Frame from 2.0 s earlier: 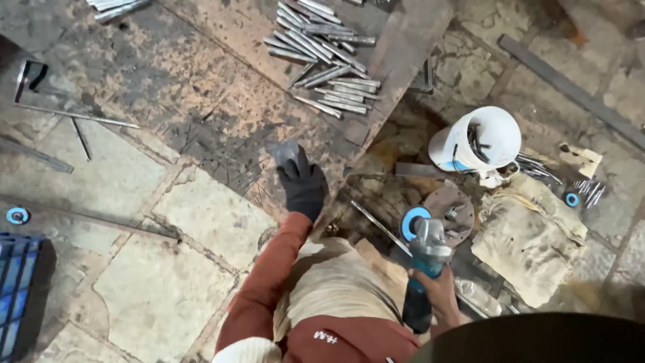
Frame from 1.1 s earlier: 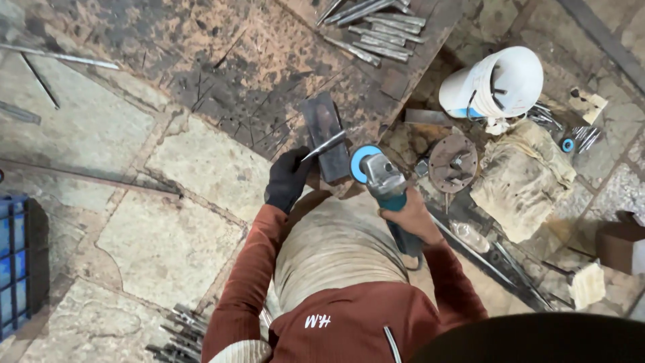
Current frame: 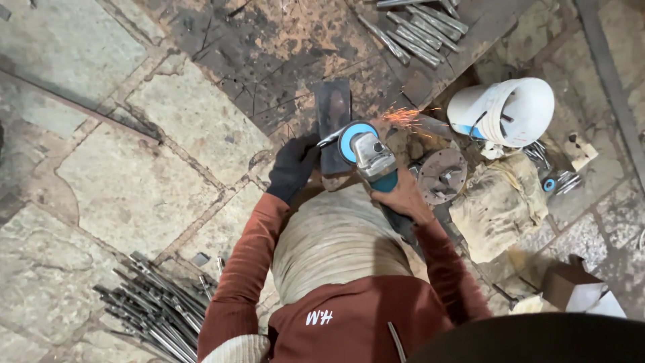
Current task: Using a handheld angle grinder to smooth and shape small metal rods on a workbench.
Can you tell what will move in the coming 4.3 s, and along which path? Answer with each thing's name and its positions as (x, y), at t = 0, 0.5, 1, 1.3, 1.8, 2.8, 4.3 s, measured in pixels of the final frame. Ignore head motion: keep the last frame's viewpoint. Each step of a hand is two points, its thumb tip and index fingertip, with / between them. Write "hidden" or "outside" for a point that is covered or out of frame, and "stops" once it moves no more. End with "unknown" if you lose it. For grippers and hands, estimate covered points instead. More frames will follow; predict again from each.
right hand: (372, 192)/(383, 164) (368, 196)/(380, 164) (376, 199)/(386, 171) (375, 199)/(384, 176) (370, 194)/(381, 170) (381, 199)/(396, 176) (375, 197)/(386, 171)

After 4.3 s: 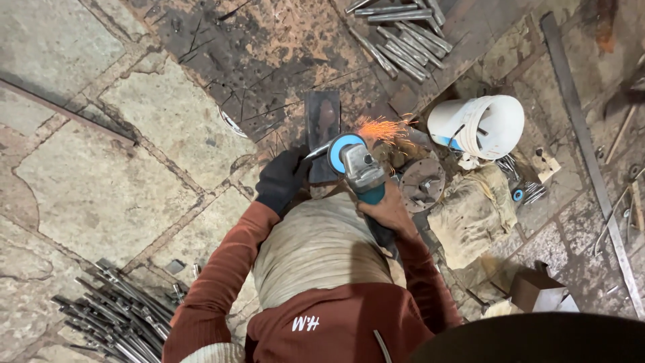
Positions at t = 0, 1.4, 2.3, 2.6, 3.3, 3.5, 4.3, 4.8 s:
teal angle grinder with blue disc: (367, 182) (364, 182) (378, 175) (393, 186) (386, 187) (382, 183) (384, 169) (383, 168)
short steel rod: (319, 151) (315, 150) (317, 128) (315, 114) (327, 147) (325, 146) (326, 152) (319, 156)
left hand: (309, 162)/(306, 150) (305, 158)/(304, 148) (303, 135)/(301, 134) (322, 125)/(312, 106) (303, 157)/(308, 148) (301, 153)/(308, 152) (305, 160)/(311, 162) (304, 166)/(305, 155)
right hand: (359, 203)/(370, 178) (356, 205)/(367, 173) (367, 194)/(380, 171) (381, 207)/(400, 190) (375, 208)/(392, 186) (372, 205)/(388, 186) (374, 190)/(382, 167) (374, 187)/(385, 166)

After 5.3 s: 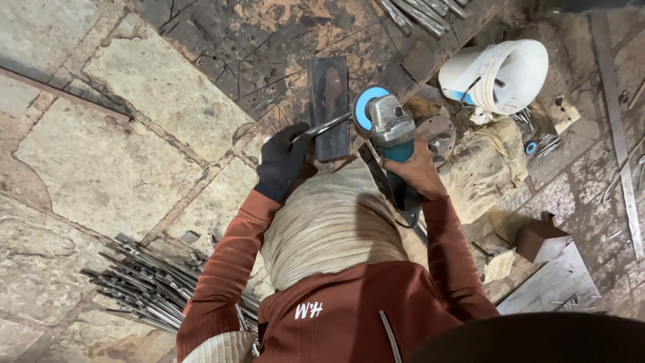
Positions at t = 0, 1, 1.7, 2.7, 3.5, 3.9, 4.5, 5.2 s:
teal angle grinder with blue disc: (394, 139) (369, 139) (385, 126) (379, 133) (367, 140) (387, 129) (411, 133) (384, 152)
right hand: (383, 162)/(396, 135) (364, 167)/(370, 136) (375, 152)/(392, 120) (369, 157)/(384, 122) (363, 169)/(371, 131) (377, 155)/(390, 132) (400, 155)/(417, 129) (375, 177)/(385, 148)

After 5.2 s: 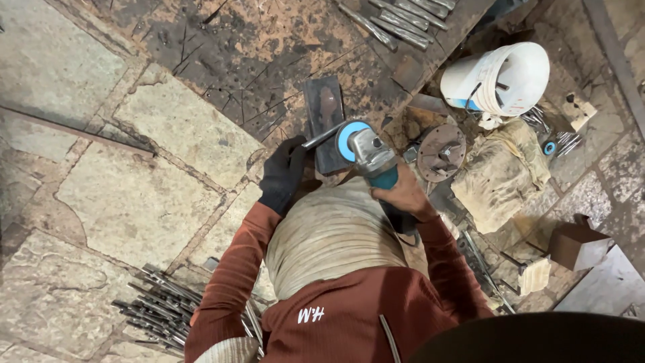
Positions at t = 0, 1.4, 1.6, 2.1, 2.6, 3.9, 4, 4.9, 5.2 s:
teal angle grinder with blue disc: (379, 166) (367, 142) (382, 133) (383, 142) (374, 146) (382, 138) (386, 135) (372, 143) (397, 141)
left hand: (301, 149)/(301, 140) (308, 146)/(306, 138) (308, 146)/(307, 139) (306, 147)/(306, 145) (307, 148)/(306, 143) (301, 136)/(306, 144) stops
right hand: (372, 190)/(380, 162) (364, 170)/(374, 134) (374, 159)/(387, 128) (375, 167)/(387, 134) (370, 172)/(382, 140) (377, 165)/(386, 131) (379, 162)/(389, 131) (368, 169)/(377, 137) (388, 164)/(397, 138)

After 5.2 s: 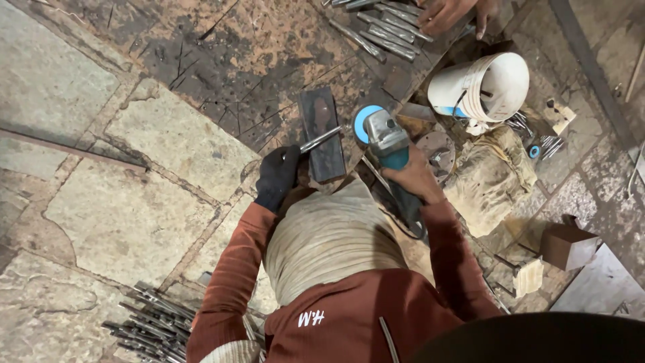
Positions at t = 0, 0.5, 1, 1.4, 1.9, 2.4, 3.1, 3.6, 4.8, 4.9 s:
teal angle grinder with blue disc: (391, 147) (372, 159) (382, 164) (385, 176) (386, 180) (367, 165) (364, 166) (364, 165) (369, 170) (365, 171)
short steel rod: (316, 141) (312, 143) (320, 136) (318, 134) (324, 130) (311, 141) (312, 143) stops
left hand: (296, 147)/(296, 153) (297, 145)/(296, 154) (296, 142)/(300, 159) (298, 143)/(299, 139) (303, 142)/(300, 132) (304, 148)/(301, 135) (307, 147)/(306, 137) (301, 142)/(304, 143) stops
right hand: (384, 170)/(391, 145) (367, 186)/(371, 162) (376, 188)/(380, 169) (376, 200)/(394, 177) (376, 204)/(390, 181) (362, 191)/(368, 160) (358, 192)/(366, 155) (359, 192)/(367, 158) (363, 196)/(369, 170) (359, 196)/(369, 167)

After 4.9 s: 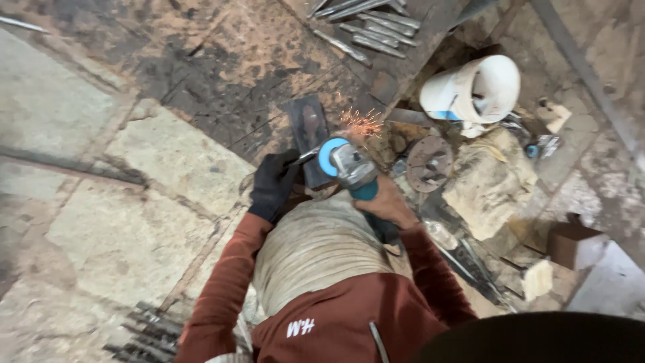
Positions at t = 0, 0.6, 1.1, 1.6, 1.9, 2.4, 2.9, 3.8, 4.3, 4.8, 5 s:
teal angle grinder with blue disc: (359, 177) (354, 180) (355, 182) (367, 190) (365, 192) (348, 168) (373, 194) (360, 181) (354, 179) stops
short steel rod: (307, 156) (299, 158) (298, 147) (293, 148) (295, 142) (459, 194) (292, 151) (303, 156) (298, 162) stops
left hand: (296, 166)/(294, 155) (288, 166)/(285, 155) (277, 156)/(283, 156) (283, 162)/(280, 152) (278, 159)/(279, 153) (423, 199)/(430, 193) (272, 168)/(277, 163) (289, 169)/(286, 156) stops
right hand: (355, 203)/(363, 174) (349, 204)/(361, 158) (352, 206)/(360, 176) (358, 213)/(368, 187) (356, 214)/(366, 189) (354, 216)/(367, 190) (365, 218)/(375, 193) (356, 206)/(363, 176) (350, 205)/(356, 174) (347, 205)/(351, 169) (347, 205)/(353, 165)

